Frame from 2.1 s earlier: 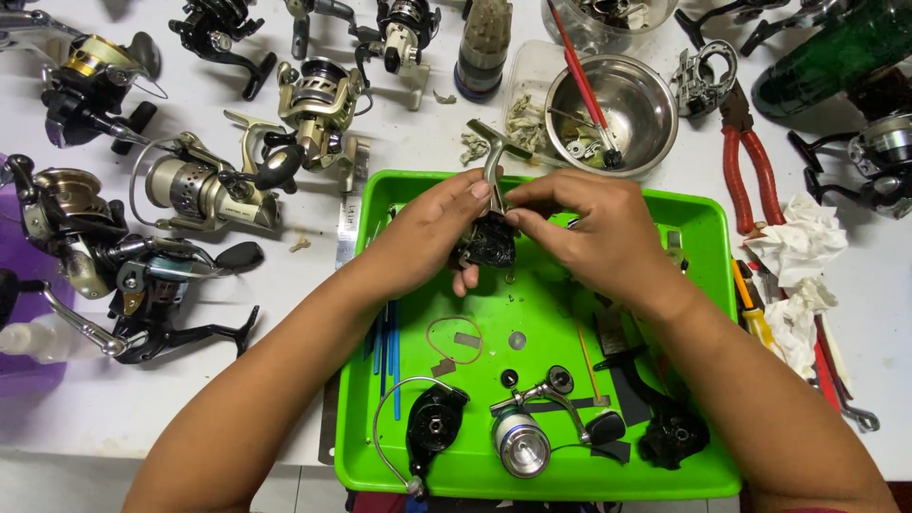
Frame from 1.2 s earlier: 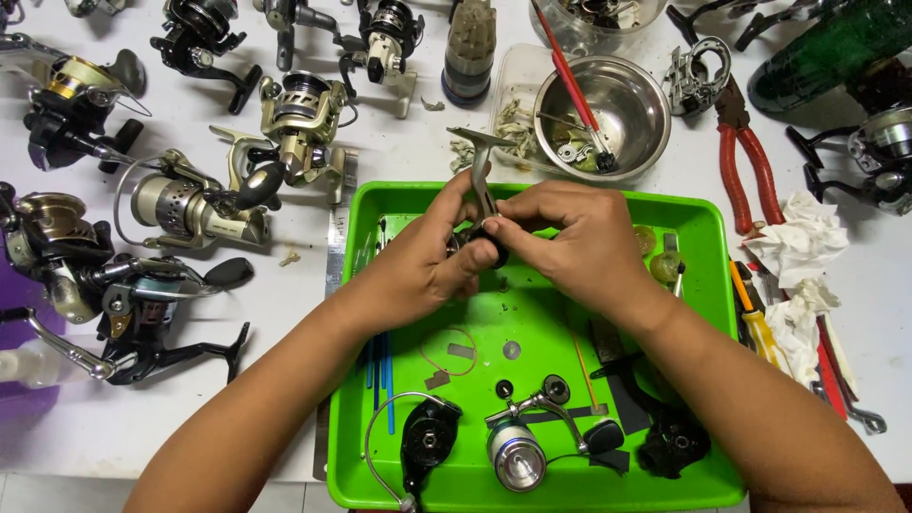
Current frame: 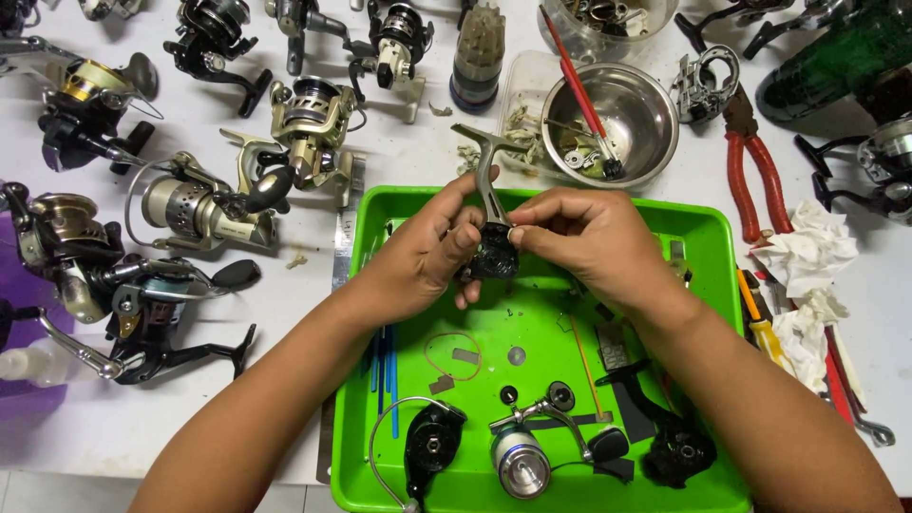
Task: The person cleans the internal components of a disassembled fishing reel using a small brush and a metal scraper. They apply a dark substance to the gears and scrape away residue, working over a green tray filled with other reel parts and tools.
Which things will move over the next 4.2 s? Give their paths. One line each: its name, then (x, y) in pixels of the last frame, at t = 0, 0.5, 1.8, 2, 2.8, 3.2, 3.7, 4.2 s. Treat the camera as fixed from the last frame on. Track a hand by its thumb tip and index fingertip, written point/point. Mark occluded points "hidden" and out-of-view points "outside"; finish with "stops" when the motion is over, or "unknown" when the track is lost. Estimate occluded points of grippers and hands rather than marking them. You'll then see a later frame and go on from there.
black reel body with silver foot: (493, 248) (476, 218) (479, 246) (477, 245) (477, 243) (482, 249) (477, 243) (479, 251)
small wad of tissue: (513, 234) (540, 213) (503, 234) (504, 232) (505, 225) (517, 237) (515, 242) (513, 247)
left hand: (476, 226)/(496, 177) (438, 183)/(467, 149) (452, 196)/(494, 175) (445, 189)/(493, 173) (444, 185)/(491, 165) (445, 186)/(496, 170) (439, 181)/(486, 163) (444, 192)/(488, 176)
right hand: (515, 240)/(513, 220) (537, 213)/(534, 198) (514, 233)/(508, 231) (516, 237)/(507, 237) (518, 230)/(509, 236) (524, 233)/(520, 235) (512, 235)/(501, 238) (520, 243)/(513, 241)

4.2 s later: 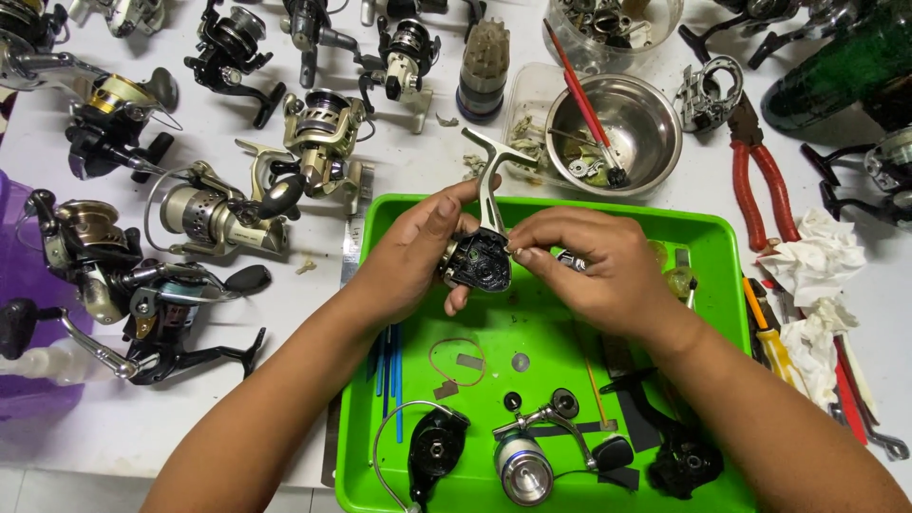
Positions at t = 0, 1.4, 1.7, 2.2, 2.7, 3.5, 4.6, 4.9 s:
black reel body with silver foot: (482, 256) (479, 250) (481, 248) (484, 271) (481, 306) (479, 316) (483, 321) (484, 311)
small wad of tissue: (514, 252) (503, 237) (519, 234) (533, 222) (487, 278) (489, 289) hidden hidden
left hand: (447, 199)/(491, 183) (443, 196)/(488, 173) (438, 195)/(484, 173) (450, 200)/(498, 203) (478, 246)/(511, 224) (479, 262)/(511, 203) (490, 269)/(515, 198) (465, 249)/(508, 193)
right hand: (521, 248)/(514, 246) (515, 243)/(500, 244) (534, 234)/(528, 235) (542, 228)/(536, 216) (498, 281)/(497, 275) (495, 294)/(498, 293) (500, 278)/(511, 292) (551, 232)/(554, 236)

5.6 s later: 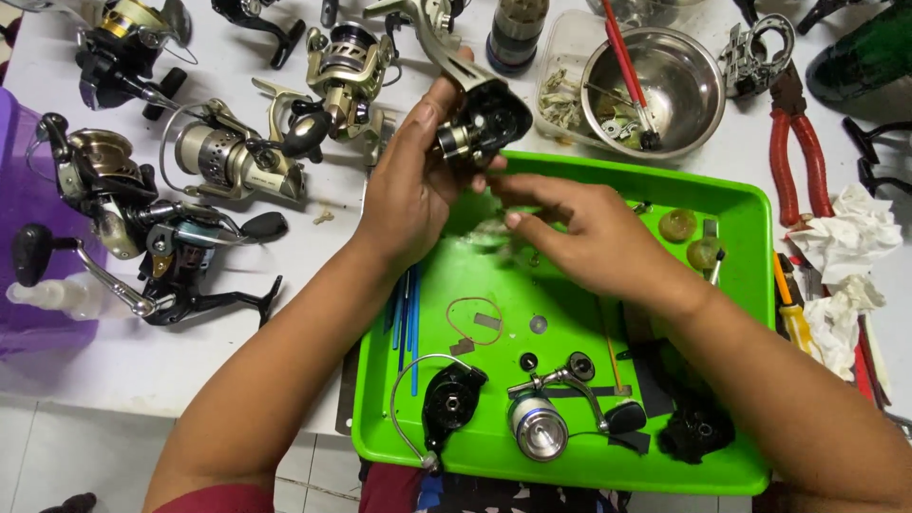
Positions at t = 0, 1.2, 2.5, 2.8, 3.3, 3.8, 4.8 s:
black reel body with silver foot: (489, 114) (580, 282) (559, 262) (553, 213) (555, 248) (555, 256) (555, 256)
thin wooden stick: (679, 326) (679, 326) (679, 326) (679, 326) (670, 305) (716, 320) (661, 220)
left hand: (430, 112)/(461, 66) (554, 298)/(587, 232) (540, 278)/(559, 205) (539, 229)/(553, 181) (535, 245)/(564, 214) (526, 251)/(561, 223) (534, 265)/(567, 211)
right hand: (514, 218)/(493, 179) (672, 258)/(671, 248) (732, 271)/(714, 243) (733, 320)/(723, 299) (667, 319)/(666, 289) (698, 299)/(699, 278) (593, 246)/(607, 230)

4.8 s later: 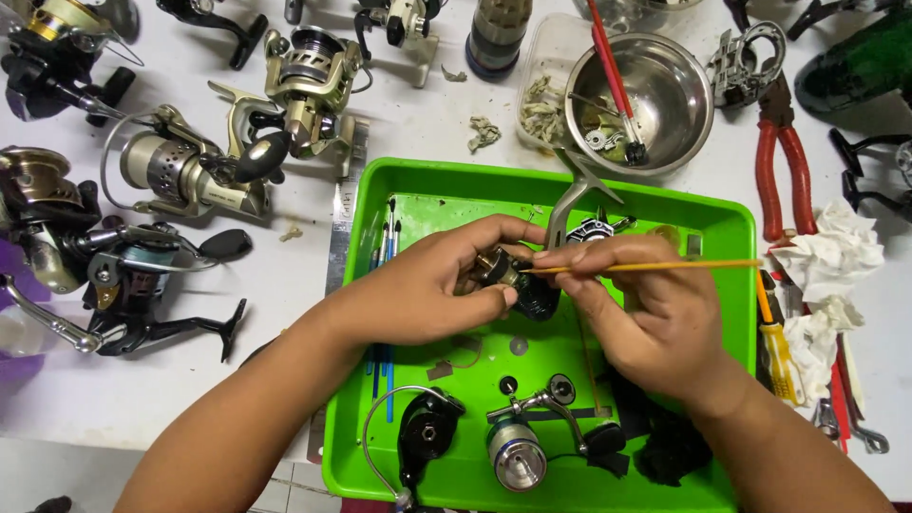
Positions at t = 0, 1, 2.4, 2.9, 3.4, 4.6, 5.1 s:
thin wooden stick: (641, 266) (625, 292) (636, 281) (650, 226) (649, 247) (654, 263) (644, 286)
right hand: (570, 282)/(584, 267) (554, 285)/(573, 280) (560, 277)/(585, 272) (585, 249)/(611, 240) (582, 247)/(608, 242) (589, 256)/(611, 250) (576, 271)/(592, 273)

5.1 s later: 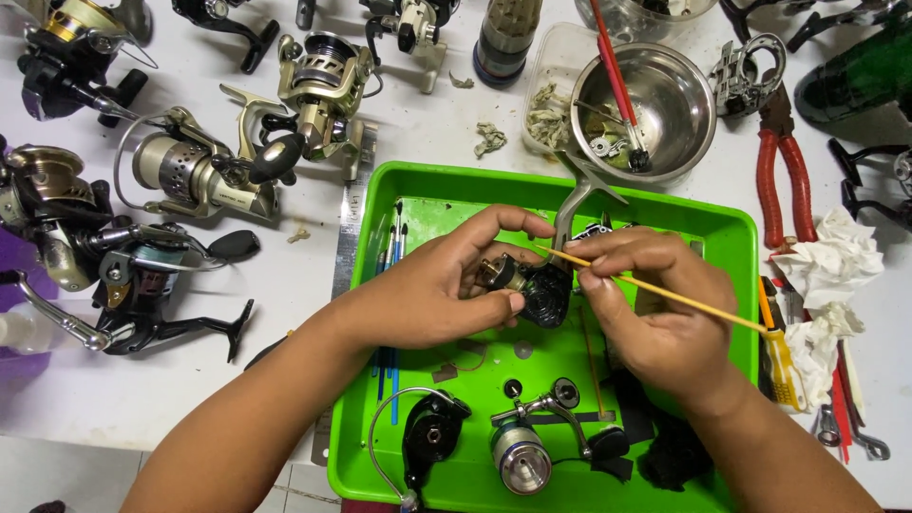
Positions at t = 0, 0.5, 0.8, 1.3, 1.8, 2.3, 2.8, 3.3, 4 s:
black reel body with silver foot: (543, 289) (544, 293) (543, 293) (542, 292) (544, 292) (542, 289) (533, 272) (543, 279) (549, 277)
thin wooden stick: (653, 288) (638, 315) (642, 316) (634, 318) (639, 319) (624, 326) (589, 339) (639, 326) (719, 312)
right hand: (584, 273)/(600, 275) (573, 296)/(582, 302) (575, 293)/(585, 299) (569, 296)/(578, 301) (570, 296)/(580, 301) (559, 304)/(573, 307) (541, 303)/(551, 298) (565, 296)/(586, 297) (635, 277)/(650, 271)

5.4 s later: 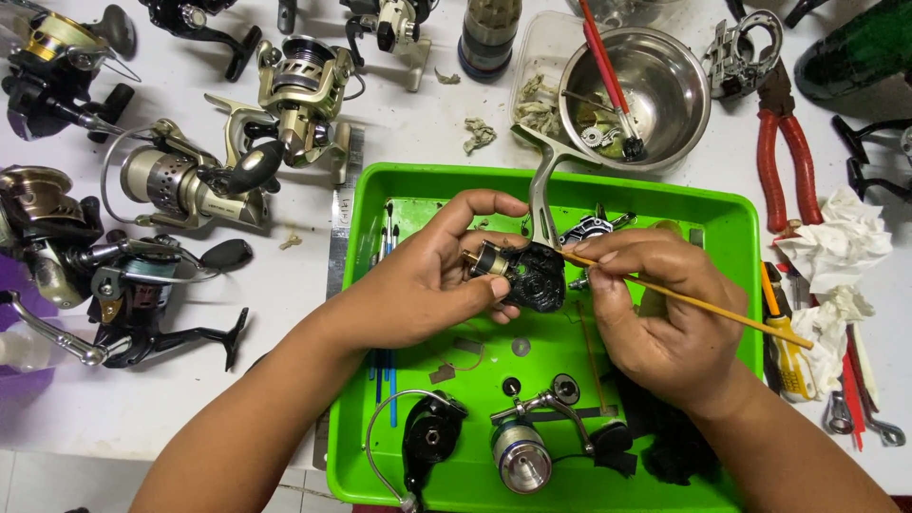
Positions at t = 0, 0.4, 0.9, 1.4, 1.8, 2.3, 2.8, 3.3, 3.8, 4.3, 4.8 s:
black reel body with silver foot: (534, 274) (534, 273) (533, 271) (527, 272) (524, 279) (528, 274) (522, 261) (521, 268) (524, 261) (550, 242) (587, 199)
thin wooden stick: (684, 298) (684, 297) (676, 295) (638, 297) (611, 291) (641, 284) (647, 229) (637, 239) (644, 217) (656, 202) (705, 176)
left hand: (505, 285)/(521, 216) (505, 282)/(520, 215) (504, 284)/(520, 216) (514, 299)/(528, 218) (508, 307)/(533, 222) (514, 305)/(529, 224) (506, 267)/(522, 254) (519, 269)/(522, 262) (514, 263)/(511, 261) (500, 258)/(503, 258) (459, 278)/(445, 265)
right hand: (598, 270)/(610, 264) (597, 270)/(610, 265) (593, 270)/(606, 264) (560, 274)/(576, 274) (543, 272)/(556, 270) (567, 262)/(581, 263) (586, 241)/(606, 233) (575, 253)/(597, 244) (600, 232)/(576, 223) (568, 241)/(561, 197) (611, 198)/(613, 157)

